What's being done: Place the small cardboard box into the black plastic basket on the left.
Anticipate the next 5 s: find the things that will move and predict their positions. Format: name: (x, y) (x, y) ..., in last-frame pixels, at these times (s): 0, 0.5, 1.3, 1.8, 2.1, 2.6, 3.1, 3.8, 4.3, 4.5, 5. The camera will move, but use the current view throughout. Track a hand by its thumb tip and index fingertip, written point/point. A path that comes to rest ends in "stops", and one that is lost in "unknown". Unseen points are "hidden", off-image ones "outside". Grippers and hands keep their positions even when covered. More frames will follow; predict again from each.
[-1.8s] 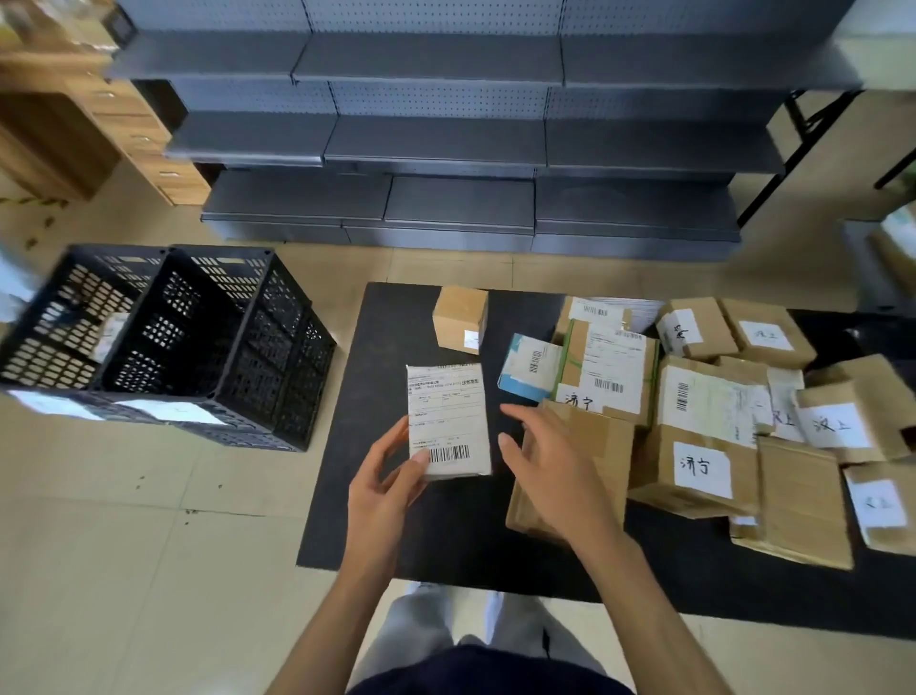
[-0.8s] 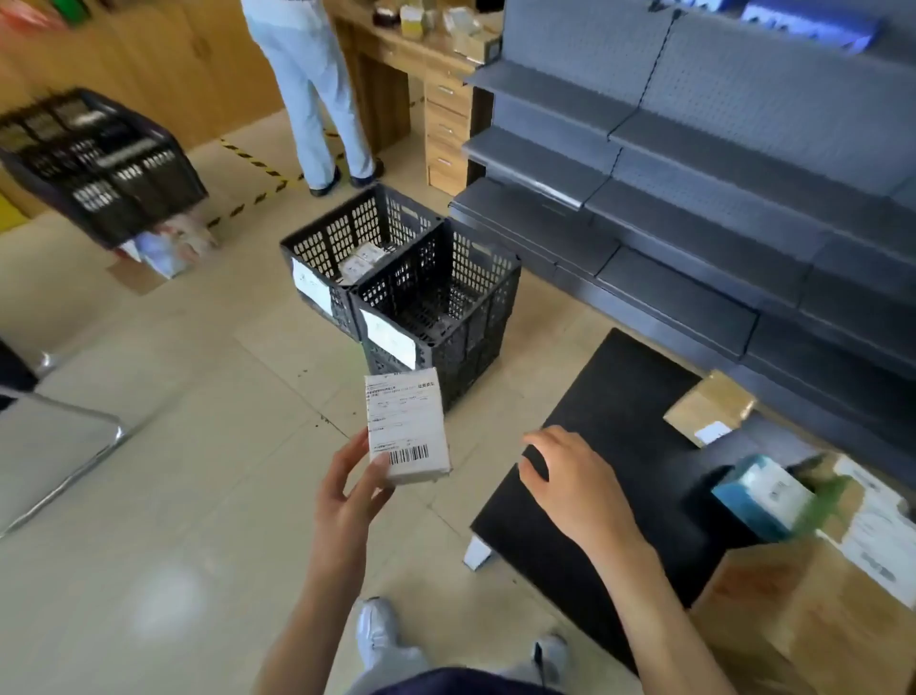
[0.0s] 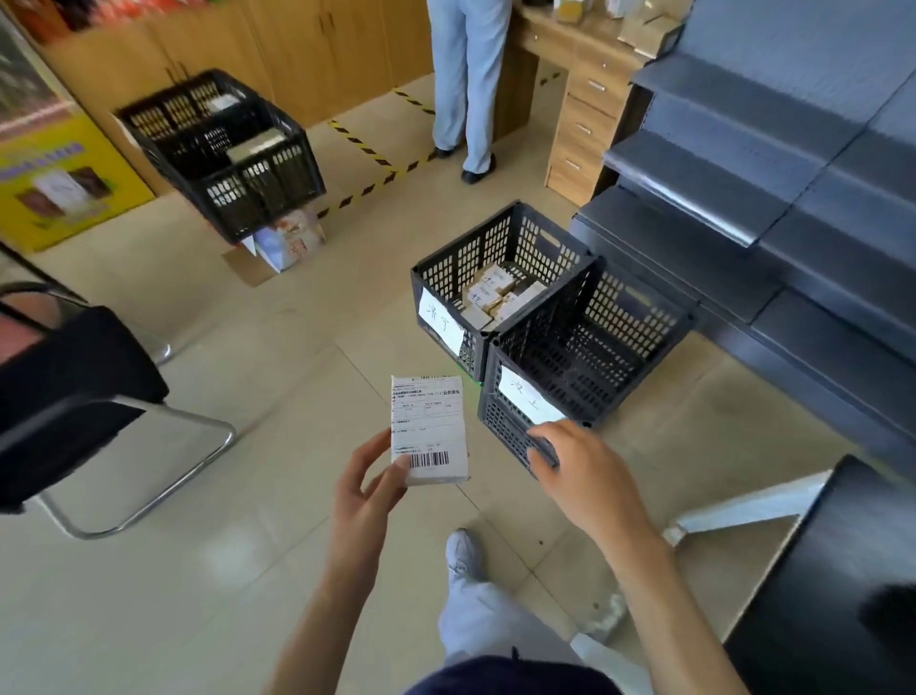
small box covered by white shipping label: (429, 428) (388, 294) (445, 228) (458, 270) (459, 286) (461, 297) (451, 303) stops
left hand: (403, 461)/(398, 432) (364, 304)/(357, 284) (428, 219)/(427, 209) (449, 262)/(450, 256) (452, 278)/(451, 273) (455, 288)/(455, 282) (451, 299)/(455, 292) (456, 316)/(460, 293) (455, 315)/(460, 295) (452, 320)/(462, 303) (455, 287)/(465, 279)
right hand: (533, 448)/(531, 431) (463, 313)/(467, 307) (484, 251)/(489, 253) (490, 262)/(492, 264) (488, 273)/(489, 275) (485, 289)/(486, 290) (489, 290)/(490, 292) (506, 314)/(528, 301) (506, 316)/(535, 298) (506, 316)/(534, 299) (507, 304)/(536, 292)

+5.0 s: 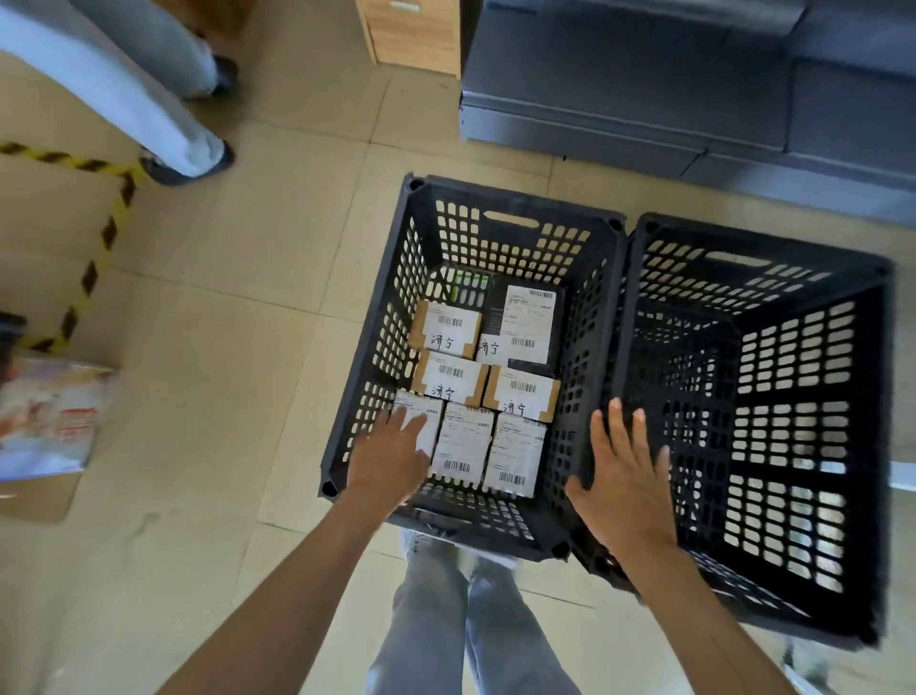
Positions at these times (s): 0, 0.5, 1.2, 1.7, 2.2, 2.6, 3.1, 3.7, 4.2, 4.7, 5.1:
left hand: (420, 449)/(421, 408) (352, 510)/(357, 449) outside/(416, 625) outside unknown
right hand: (566, 469)/(602, 404) (648, 548)/(640, 487) outside unknown

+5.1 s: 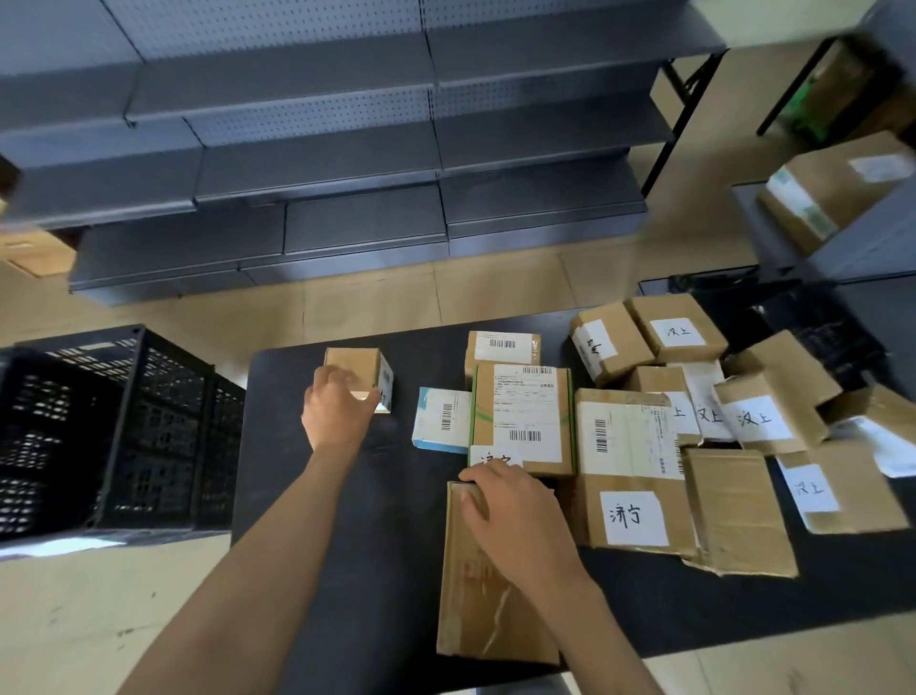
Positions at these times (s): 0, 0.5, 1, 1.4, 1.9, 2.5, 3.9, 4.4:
small brown box with handwritten barcode label: (359, 378) (326, 428) (257, 532) (261, 560) (277, 552) (265, 562) stops
left hand: (374, 396)/(351, 386) (303, 446)/(279, 423) (166, 599)/(153, 554) (145, 615)/(154, 565) (171, 611)/(166, 564) (183, 622)/(164, 586) (165, 641)/(151, 593) (169, 645)/(157, 600)
right hand: (465, 481)/(460, 463) (408, 505)/(405, 478) (311, 555)/(315, 513) (296, 565)/(299, 532) (313, 581)/(322, 543) (290, 612)/(304, 557) (283, 636)/(289, 597) (294, 635)/(304, 590)

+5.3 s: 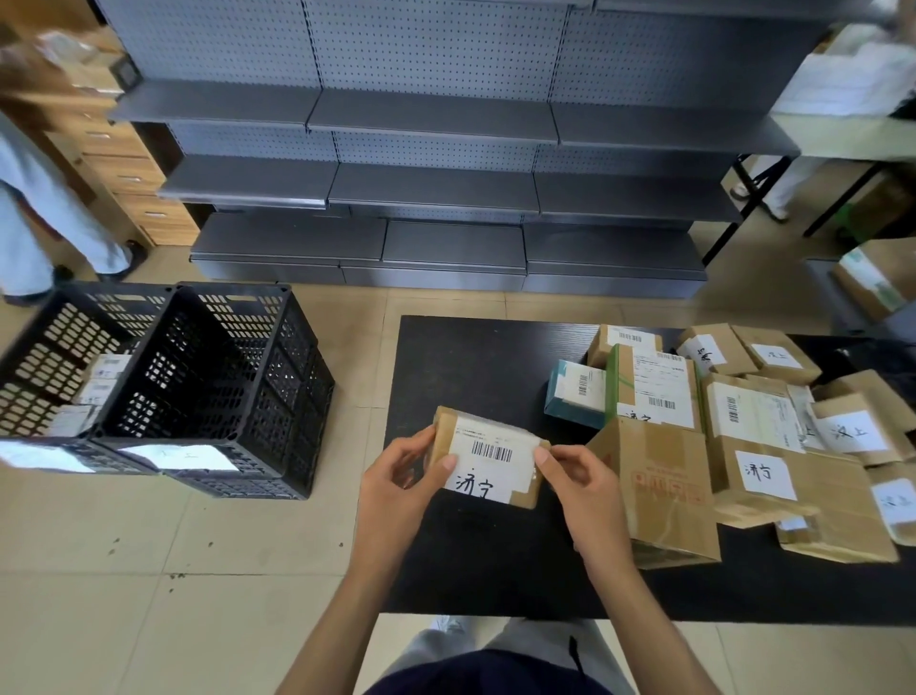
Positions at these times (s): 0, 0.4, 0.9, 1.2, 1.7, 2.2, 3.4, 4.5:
small brown box with handwritten barcode label: (487, 457) (497, 453) (529, 454) (528, 456) (351, 563) outside outside outside
left hand: (450, 459)/(439, 437) (457, 465)/(447, 439) (499, 484)/(474, 449) (507, 486)/(478, 458) (317, 627)/(296, 604) outside outside outside
right hand: (541, 452)/(545, 449) (550, 444)/(550, 440) (574, 451)/(575, 431) (585, 452)/(578, 432) (487, 502)/(476, 475) (155, 586)/(153, 559) outside (15, 340)/(29, 338)

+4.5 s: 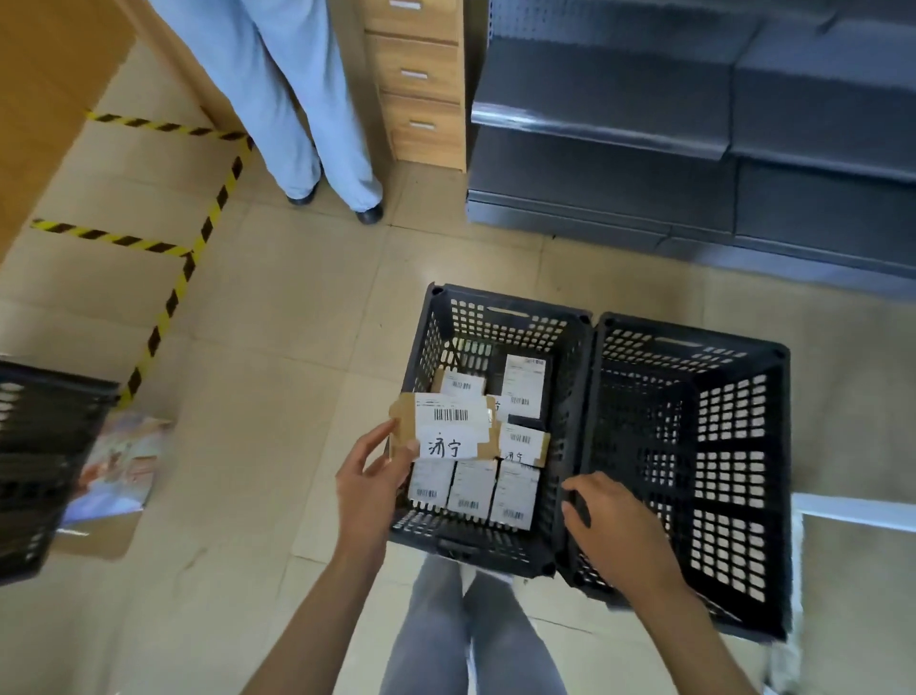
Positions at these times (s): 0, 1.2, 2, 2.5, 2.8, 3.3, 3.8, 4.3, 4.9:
small brown box with handwritten barcode label: (445, 426) (478, 347) (467, 352) stops
left hand: (415, 445)/(399, 421) (475, 349)/(461, 337) (454, 373)/(454, 336) (458, 372)/(472, 331) (451, 367)/(472, 334) (467, 386)/(475, 349) (463, 403)/(474, 358) (459, 406)/(464, 369) (449, 483)/(449, 425)
right hand: (565, 503)/(563, 487) (542, 435)/(568, 398) (541, 433)/(576, 393) (542, 432)/(578, 388) (542, 432)/(578, 387) (541, 431)/(580, 388) (537, 431)/(576, 387) (545, 435)/(575, 393) (591, 523)/(592, 484)

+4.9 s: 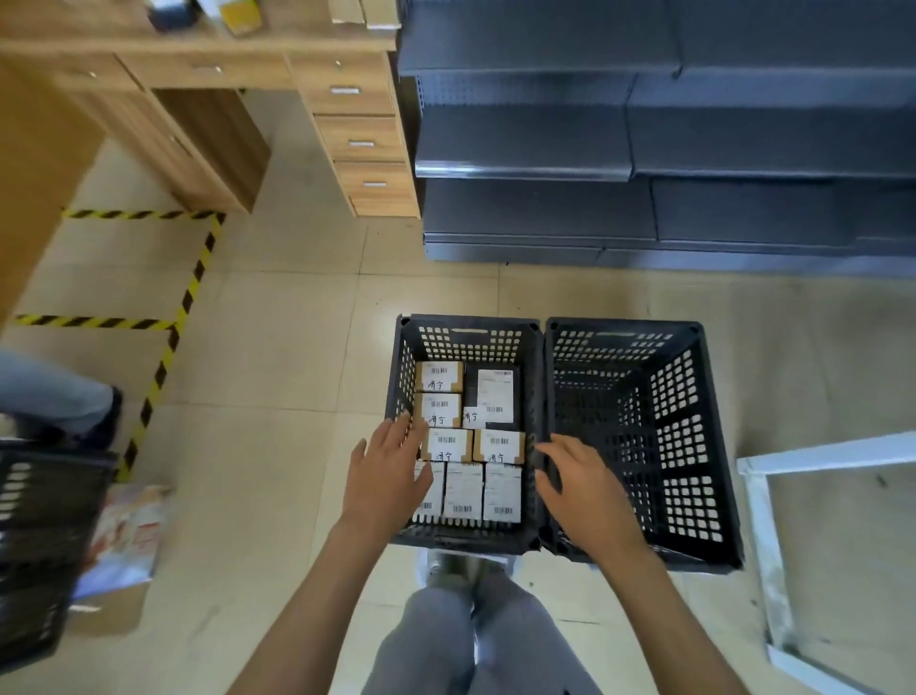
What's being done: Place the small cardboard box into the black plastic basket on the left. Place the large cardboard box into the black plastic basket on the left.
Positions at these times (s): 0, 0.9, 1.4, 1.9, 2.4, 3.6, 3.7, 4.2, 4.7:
left hand: (430, 462)/(424, 417) (464, 568)/(473, 528) outside outside outside outside outside outside outside
right hand: (540, 470)/(540, 443) (613, 662)/(629, 625) outside outside outside outside outside outside outside

